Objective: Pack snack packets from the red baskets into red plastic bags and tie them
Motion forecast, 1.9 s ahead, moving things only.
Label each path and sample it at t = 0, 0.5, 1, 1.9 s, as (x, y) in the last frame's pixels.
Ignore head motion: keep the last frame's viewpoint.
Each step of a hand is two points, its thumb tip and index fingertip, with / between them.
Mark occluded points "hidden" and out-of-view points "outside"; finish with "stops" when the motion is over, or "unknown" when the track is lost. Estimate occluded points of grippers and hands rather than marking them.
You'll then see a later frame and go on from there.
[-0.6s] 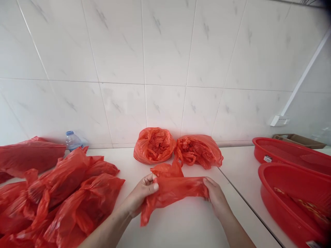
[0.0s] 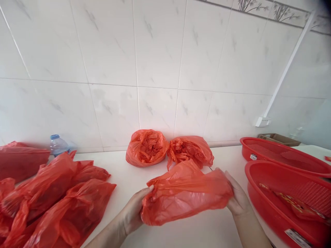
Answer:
red plastic bag: (186, 194) (181, 200) (182, 196) (197, 207)
left hand: (155, 188)/(162, 194) (164, 190)/(172, 193) (162, 189)/(161, 188) (186, 207)/(195, 208)
right hand: (222, 173)/(218, 170) (180, 197)/(180, 200) (190, 188)/(194, 195) (207, 180)/(205, 190)

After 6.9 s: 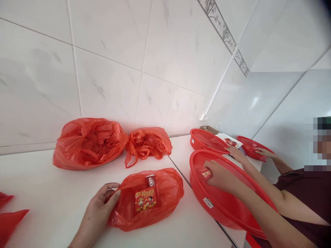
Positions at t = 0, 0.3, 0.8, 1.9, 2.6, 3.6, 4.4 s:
red plastic bag: (146, 198) (143, 201) (147, 201) (166, 177) (160, 179) (159, 185) (156, 186)
shiny red snack packets: (206, 174) (164, 192) (164, 200) hidden hidden hidden hidden
left hand: (123, 188)/(120, 186) (120, 189)/(120, 188) (121, 192)/(118, 184) (143, 137)/(139, 124) (153, 138)/(148, 144) (158, 154)/(157, 160) (155, 160)/(152, 163)
right hand: (209, 178)/(208, 176) (174, 196)/(167, 188) (171, 180)/(175, 172) (211, 153)/(210, 155) (196, 138)/(183, 142) (170, 149)/(155, 150) (167, 152)/(159, 152)

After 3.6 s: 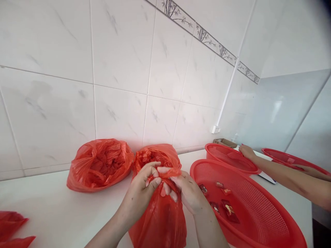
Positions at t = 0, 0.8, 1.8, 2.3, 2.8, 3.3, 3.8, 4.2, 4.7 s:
red plastic bag: (159, 217) (158, 218) (164, 229) (84, 243) hidden hidden hidden hidden hidden
left hand: (159, 176)/(158, 183) (158, 183)/(154, 187) outside/(165, 197) (62, 231)/(95, 208) outside (152, 199)/(159, 183) (162, 176)/(165, 162) (163, 174)/(164, 164) (161, 171)/(160, 164)
right hand: (172, 171)/(157, 171) (170, 173)/(162, 173) (174, 180)/(173, 182) (174, 185)/(174, 183) (171, 185)/(170, 186) (164, 188)/(163, 177) (167, 184)/(165, 179) (169, 183)/(169, 170) (231, 163)/(223, 168)

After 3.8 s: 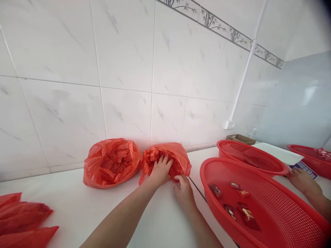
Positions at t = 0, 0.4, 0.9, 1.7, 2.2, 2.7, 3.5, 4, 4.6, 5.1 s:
red plastic bag: hidden hidden hidden outside (150, 247) (162, 229) outside outside outside outside
left hand: (171, 174)/(173, 160) (171, 172)/(172, 163) (169, 169)/(168, 163) (153, 241)/(160, 224) (139, 200)/(141, 205) (139, 212)/(138, 198) (153, 241)/(145, 247) outside outside/(159, 233) (145, 229)/(147, 222)
right hand: (176, 183)/(173, 178) (178, 182)/(178, 169) (248, 163)/(239, 168) (195, 228)/(195, 231) outside/(181, 229) outside/(199, 230) (176, 236)/(174, 227) unknown

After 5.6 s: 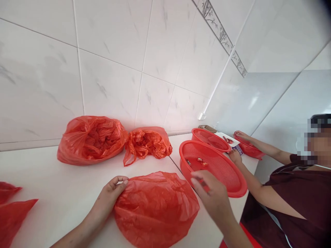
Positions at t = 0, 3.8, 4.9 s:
red plastic bag: (155, 209) (165, 197) (164, 200)
small dark snack packet: (189, 163) hidden (160, 190)
left hand: (132, 180)/(130, 183) (140, 212)/(149, 205) (141, 210)/(155, 202)

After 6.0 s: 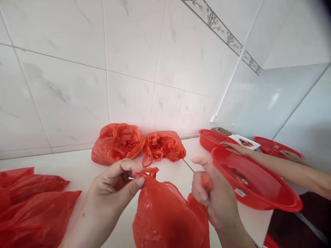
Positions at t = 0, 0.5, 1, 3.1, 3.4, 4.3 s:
red plastic bag: (170, 217) (164, 218) (169, 217) outside outside hidden
left hand: (144, 179)/(139, 173) (163, 195)/(167, 195) (163, 184)/(156, 196) (44, 175)/(36, 174) (99, 172)/(104, 157) (163, 152)/(168, 138)
right hand: (205, 161)/(193, 162) (168, 173)/(159, 182) (175, 195)/(162, 202) (179, 186)/(177, 187) (176, 179)/(174, 176) (174, 156)/(174, 153)

